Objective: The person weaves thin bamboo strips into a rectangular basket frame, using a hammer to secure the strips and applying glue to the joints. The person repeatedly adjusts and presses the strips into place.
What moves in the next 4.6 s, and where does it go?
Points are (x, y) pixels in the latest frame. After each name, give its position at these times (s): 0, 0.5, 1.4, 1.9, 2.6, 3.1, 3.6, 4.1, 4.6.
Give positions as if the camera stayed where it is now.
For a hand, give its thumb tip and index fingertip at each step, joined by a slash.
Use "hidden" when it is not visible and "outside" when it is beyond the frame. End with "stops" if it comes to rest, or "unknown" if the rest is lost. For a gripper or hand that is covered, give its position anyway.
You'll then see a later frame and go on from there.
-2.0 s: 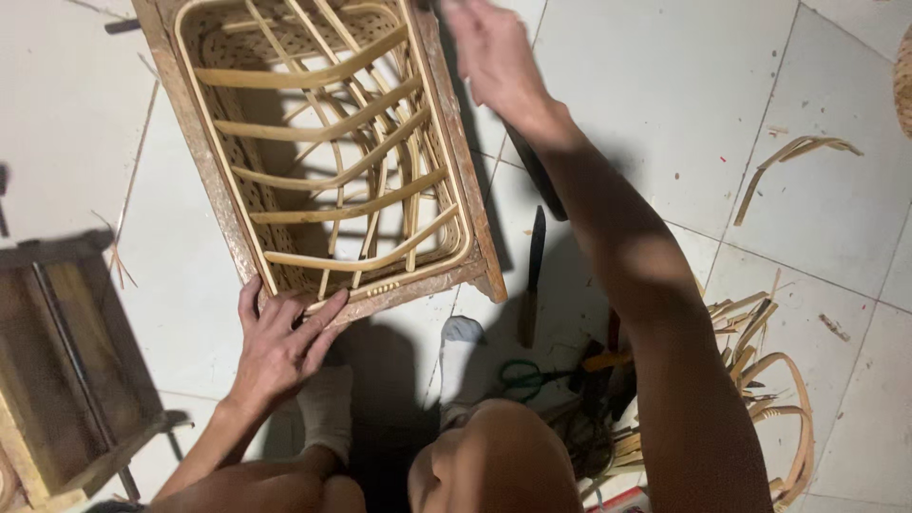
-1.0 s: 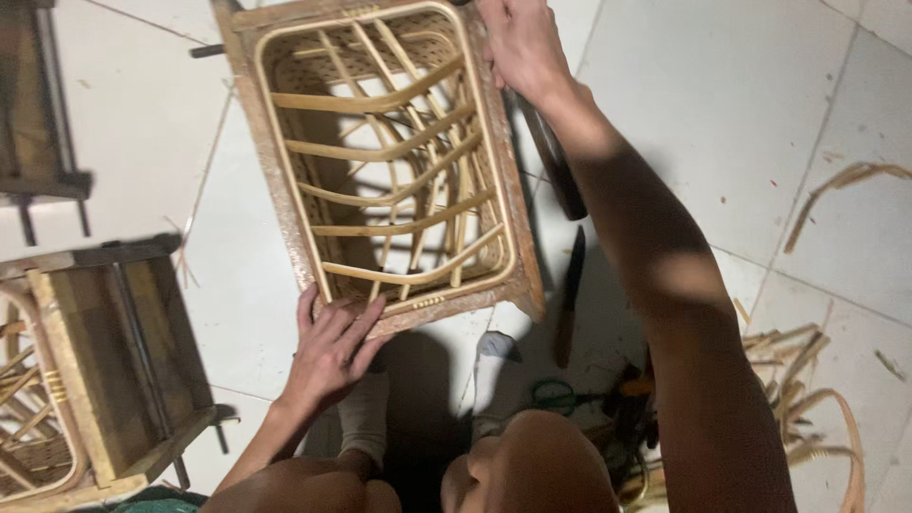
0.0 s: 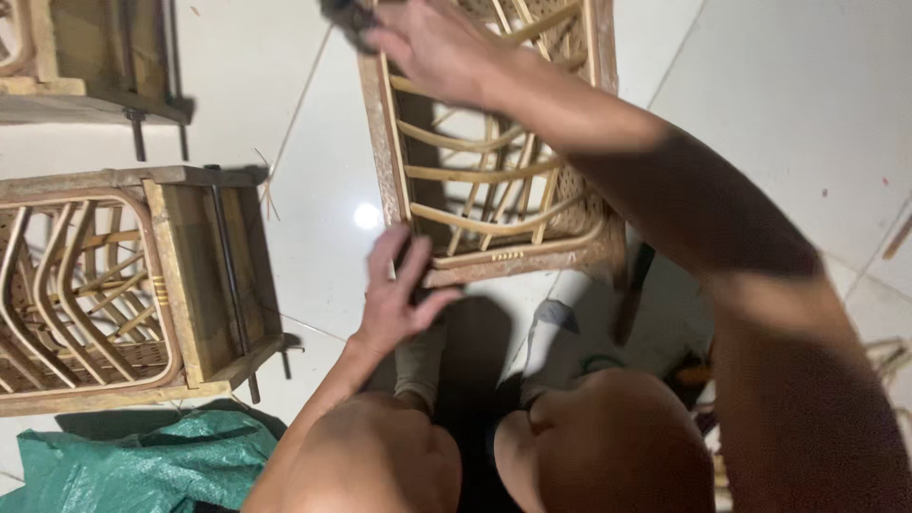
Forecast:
bamboo basket in wooden mold frame: (492, 121) (514, 124) (506, 124) (490, 136) (463, 127) (463, 127) (478, 126) stops
hammer with dark handle: (413, 50) (555, 316) (691, 319) (698, 313) (677, 318) stops
small glue bottle with red cap: hidden (727, 175) (727, 175) (727, 175) (744, 174) (753, 21) outside outside outside
left hand: (440, 285)/(414, 237) (377, 281)/(342, 252) (472, 297)/(481, 257) (440, 302)/(439, 283) (396, 285)/(372, 258) (367, 52)/(298, 13) (396, 12)/outside (389, 11)/outside (389, 18)/outside
right hand: (377, 32)/(376, 39) (539, 330)/(527, 280) (692, 320)/(702, 306) (693, 306)/(699, 295) (728, 159)/(737, 158) (752, 52)/(734, 16) outside outside outside

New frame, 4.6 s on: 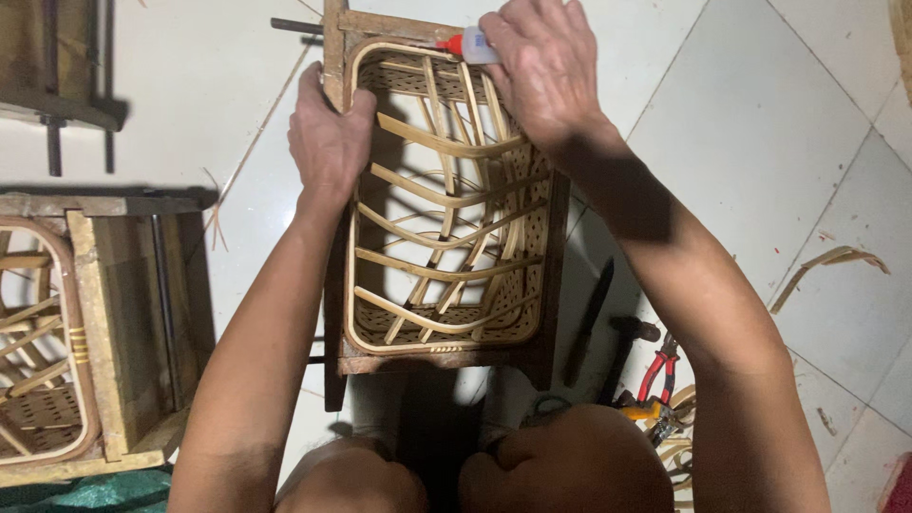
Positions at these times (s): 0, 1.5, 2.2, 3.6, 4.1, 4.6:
small glue bottle with red cap: (472, 46) (595, 74) (614, 87) (614, 174) (622, 236) (617, 246)
left hand: (363, 98)/(317, 67) (372, 109)/(296, 61) (370, 117)/(295, 63) (366, 117)/(303, 67) (361, 117)/(299, 63) (355, 114)/(306, 57)
right hand: (495, 58)/(495, 24) (593, 84)/(604, 53) (616, 95)/(622, 74) (595, 171)/(586, 190) (608, 225)/(592, 225) (602, 238)/(591, 257)

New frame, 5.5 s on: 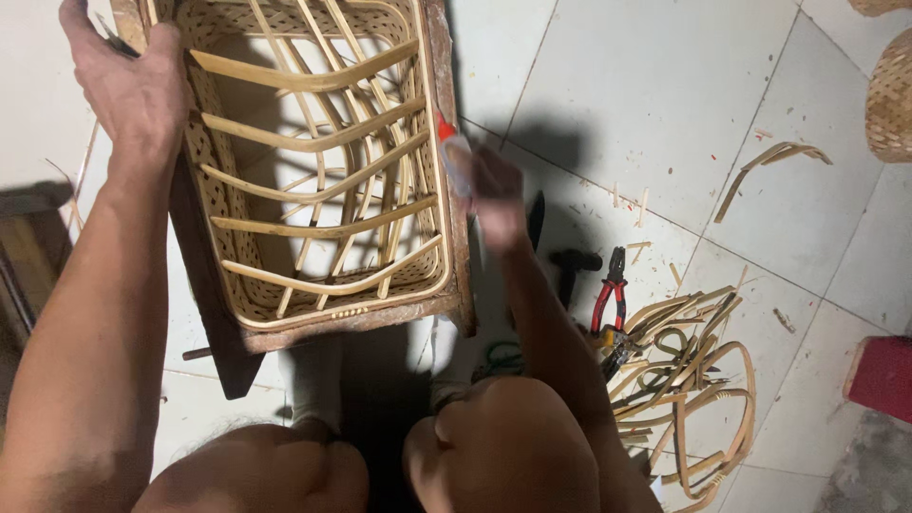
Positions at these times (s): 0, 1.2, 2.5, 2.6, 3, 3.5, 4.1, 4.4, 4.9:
bamboo basket in wooden mold frame: (311, 154) (314, 157) (314, 179) (314, 178) (313, 182) (320, 193) stops
small glue bottle with red cap: (456, 157) (475, 291) (479, 311) (476, 310) (476, 313) (448, 320) (414, 331) (397, 340) (376, 347)
left hand: (160, 50)/outside (189, 170)/(153, 145) (263, 354)/(203, 317) (264, 353)/(203, 318) (264, 355)/(202, 319) (266, 346)/(221, 304) (272, 346)/(216, 303) stops
right hand: (463, 158)/(454, 167) (474, 290)/(474, 300) (485, 322)/(486, 296) (484, 323)/(484, 295) (487, 327)/(479, 300) (466, 335)/(453, 307) (431, 341)/(417, 319) (408, 348)/(396, 331) (378, 352)/(376, 340)

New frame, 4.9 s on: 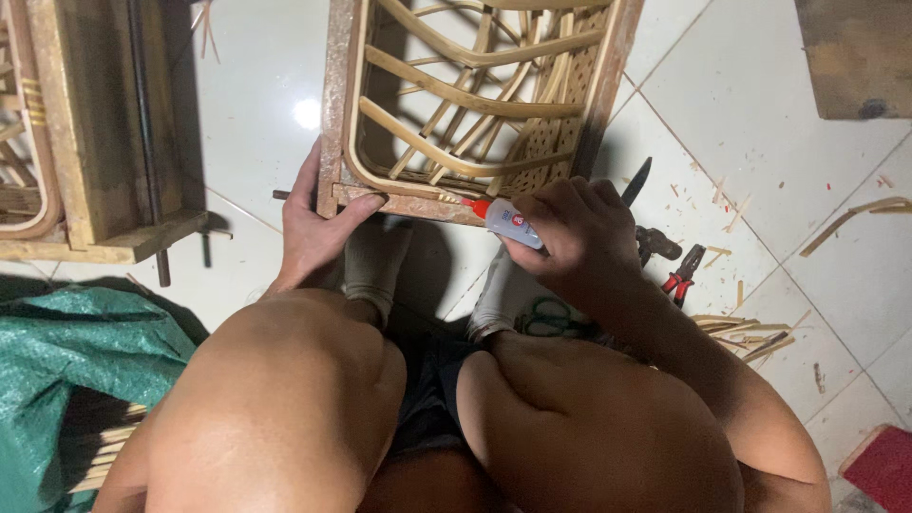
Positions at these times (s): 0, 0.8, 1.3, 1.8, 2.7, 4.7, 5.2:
bamboo basket in wooden mold frame: (477, 64) (469, 63) (476, 59) (474, 53) (474, 61) (487, 11) (492, 24)
small glue bottle with red cap: (509, 221) (446, 215) (461, 189) (384, 74) outside hidden hidden
right hand: (503, 229)/(517, 211) (454, 233)/(459, 204) (466, 215)/(466, 168) (401, 58)/(376, 40) outside unknown

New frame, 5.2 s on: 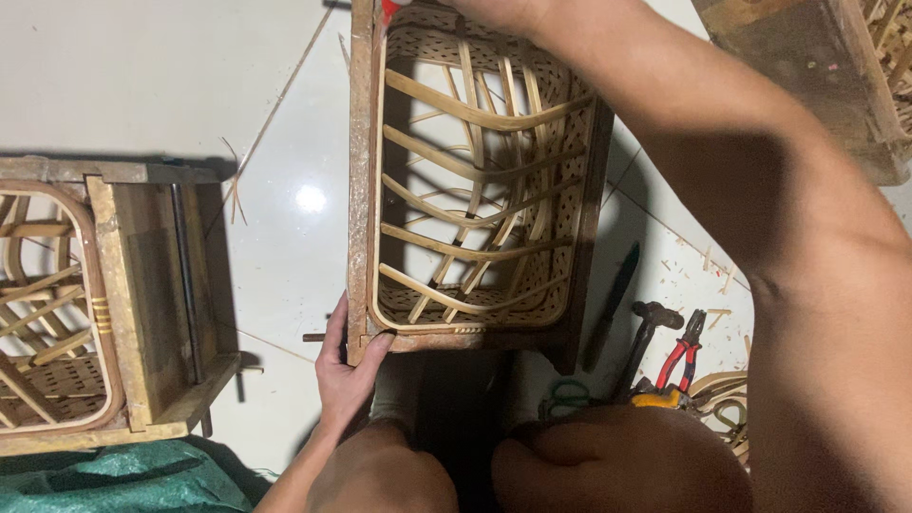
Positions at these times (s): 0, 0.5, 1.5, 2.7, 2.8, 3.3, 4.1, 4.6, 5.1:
bamboo basket in wooden mold frame: (482, 164) (475, 165) (479, 168) (471, 165) (472, 168) (458, 167) (436, 162) (445, 159) (442, 158)
small glue bottle with red cap: hidden hidden (543, 17) (633, 26) (633, 28) (674, 73) (623, 148) (615, 190) (611, 198)
left hand: (386, 336)/(345, 294) (384, 336)/(345, 294) (387, 335)/(347, 291) (383, 328)/(345, 291) (383, 327)/(344, 291) (380, 330)/(348, 294) (360, 330)/(340, 301) stops

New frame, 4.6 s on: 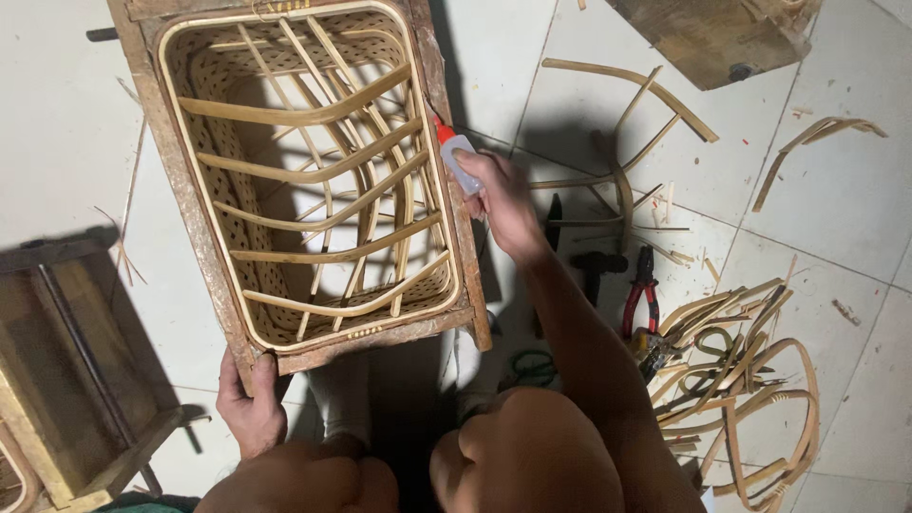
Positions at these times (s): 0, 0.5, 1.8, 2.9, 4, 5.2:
bamboo basket in wooden mold frame: (311, 174) (305, 173) (320, 176) (315, 179) (318, 204) (327, 218)
small glue bottle with red cap: (460, 160) (458, 168) (471, 230) (468, 244) (486, 339) (481, 333)
left hand: (264, 358)/(244, 334) (262, 357)/(244, 333) (260, 357)/(241, 330) (257, 357)/(236, 332) (252, 356)/(233, 330) (303, 371)/(238, 323)
right hand: (467, 158)/(458, 177) (460, 157)/(459, 175) (479, 234)/(470, 248) (477, 245)/(472, 263) (489, 341)/(483, 352) (502, 354)/(485, 320)

